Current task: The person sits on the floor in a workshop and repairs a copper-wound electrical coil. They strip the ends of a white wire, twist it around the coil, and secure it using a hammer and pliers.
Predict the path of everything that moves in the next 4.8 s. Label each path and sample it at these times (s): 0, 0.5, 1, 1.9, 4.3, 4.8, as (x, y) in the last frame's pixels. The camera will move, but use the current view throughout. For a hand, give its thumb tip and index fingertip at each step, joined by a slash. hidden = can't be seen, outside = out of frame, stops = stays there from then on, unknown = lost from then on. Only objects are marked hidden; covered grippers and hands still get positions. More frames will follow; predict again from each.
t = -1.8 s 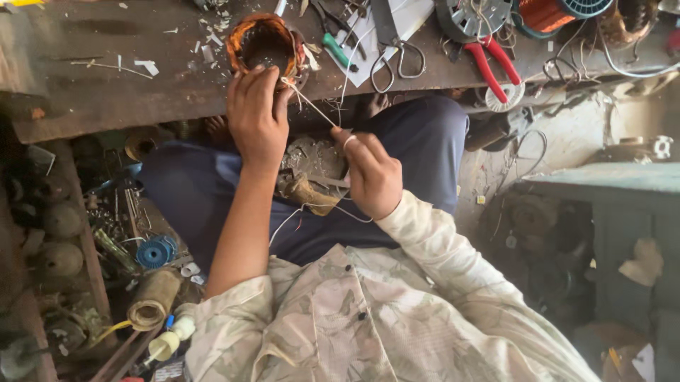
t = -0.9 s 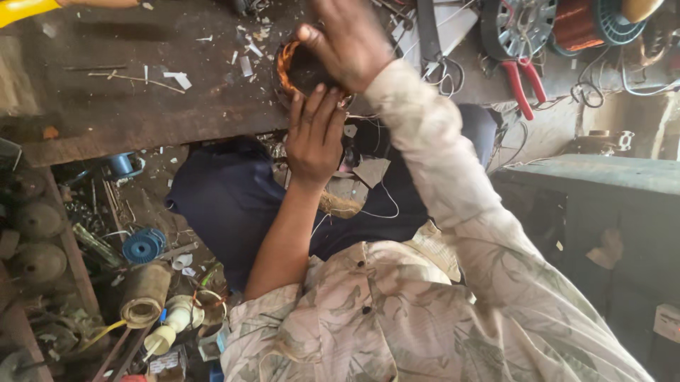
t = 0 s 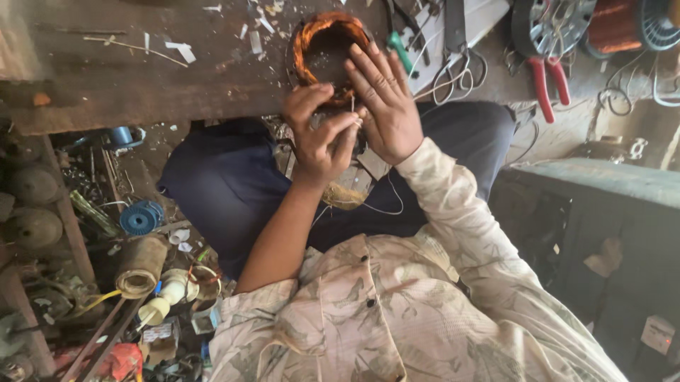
white binding string: (389, 180) (388, 194) (375, 119) (358, 165) (318, 210) (318, 210)
left hand: (355, 122)/(349, 120) (341, 111)/(337, 111) (361, 130)/(361, 129) (355, 144)/(364, 128) (339, 111)/(287, 72) (334, 110)/(285, 77)
right hand: (361, 105)/(353, 60) (368, 116)/(349, 76) (408, 56)/(400, 44) (397, 289)/(390, 276) unknown

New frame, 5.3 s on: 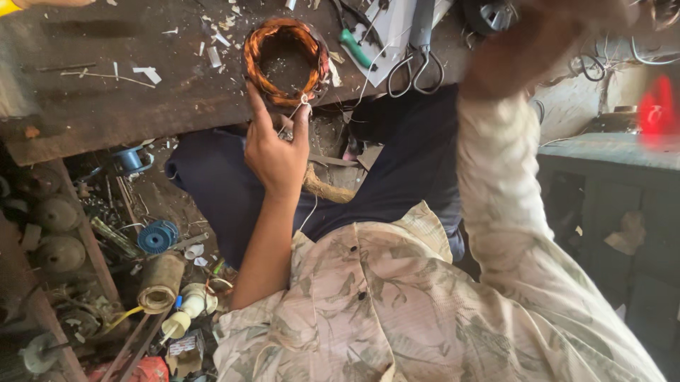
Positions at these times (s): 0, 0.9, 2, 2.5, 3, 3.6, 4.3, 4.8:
copper-wound stator coil: (286, 62) (297, 59) (298, 65) (297, 66) (300, 65) (302, 66) stops
red-faced mallet: (632, 69) (355, 121) (384, 70) (378, 101) (376, 101) (386, 113) (429, 43) (415, 45)
left hand: (306, 106)/(247, 85) (310, 102)/(252, 66) (311, 115)/(256, 83) (313, 118)/(258, 84) (312, 114)/(263, 79) (312, 114)/(263, 76) (313, 113)/(262, 77) (311, 119)/(264, 81)
right hand: outside (372, 153)/(347, 114) (379, 84)/(361, 44) (376, 108)/(362, 73) (373, 103)/(355, 65) (377, 105)/(351, 75) (413, 58)/(421, 4) (373, 40)/(355, 7)

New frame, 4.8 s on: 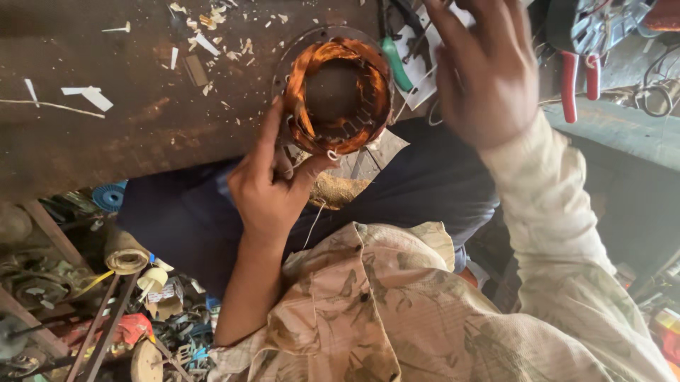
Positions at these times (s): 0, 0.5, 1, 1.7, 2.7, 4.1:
copper-wound stator coil: (336, 93) (337, 84) (341, 97) (318, 75) (310, 82) (309, 94)
white binding string: (318, 215) (318, 215) (318, 215) (318, 215) (290, 119) (304, 190)
red-faced mallet: (479, 53) (457, 51) stops
left hand: (336, 159)/(273, 105) (336, 145)/(275, 93) (330, 152)/(274, 119) (315, 151)/(345, 125) (325, 245)/(307, 245) (328, 155)/(311, 138)
right hand: (437, 61)/(428, 18) (357, 135)/(350, 117) (366, 140)/(384, 110) (371, 61)/(381, 53) (324, 185)/(311, 166) (390, 276)/(374, 255)

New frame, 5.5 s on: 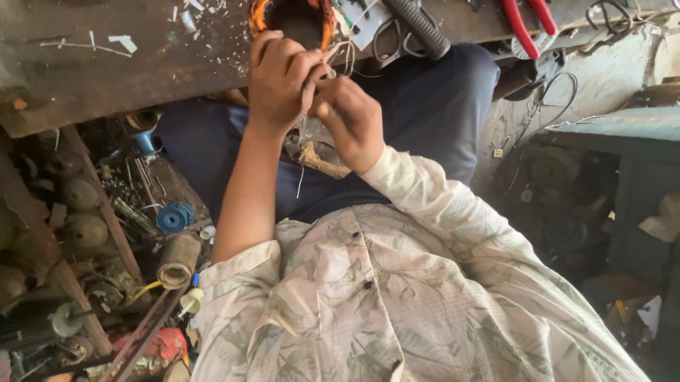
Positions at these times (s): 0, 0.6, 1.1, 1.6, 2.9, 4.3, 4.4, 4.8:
copper-wound stator coil: (292, 19) (280, 20) hidden hidden (326, 46) (315, 40) (317, 41) (302, 40)
white binding string: (308, 127) (471, 105) (468, 117) (465, 130) (445, 56) (447, 89) (447, 97) (399, 132)
left hand: (325, 62)/(320, 54) (308, 52)/(297, 56) unknown
right hand: (322, 106)/(322, 111) (591, 140)/(573, 150) (561, 140)/(575, 139) (364, 154)/(364, 156) (523, 219)/(514, 232) (350, 75)/(335, 44) (349, 90)/(348, 63) (336, 165)/(342, 165)

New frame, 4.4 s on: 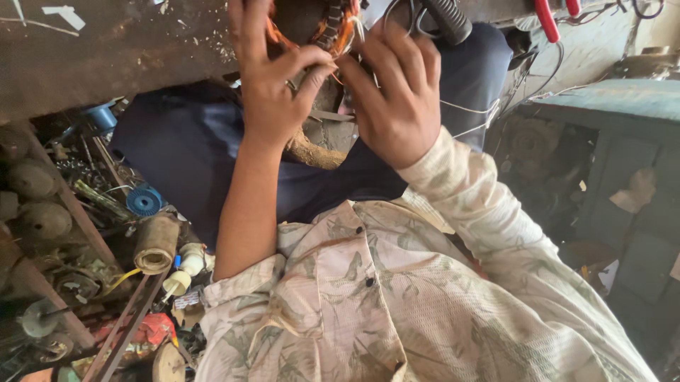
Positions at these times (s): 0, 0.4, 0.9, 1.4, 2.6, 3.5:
copper-wound stator coil: (305, 21) (287, 24) (291, 32) (279, 29) (279, 18) (271, 7)
white binding string: (467, 110) (412, 151) (515, 190) (394, 143) (323, 106) (280, 111)
left hand: (332, 69)/(320, 62) (317, 53)/(304, 47) (306, 39)/(292, 46) (285, 43)/(272, 45) (290, 46)/(279, 49) (291, 131)/(308, 123)
right hand: (348, 88)/(347, 58) (331, 164)/(338, 164) (517, 187)/(518, 191) (435, 115)/(449, 99) (352, 135)/(356, 112) (305, 22)/(304, 6)

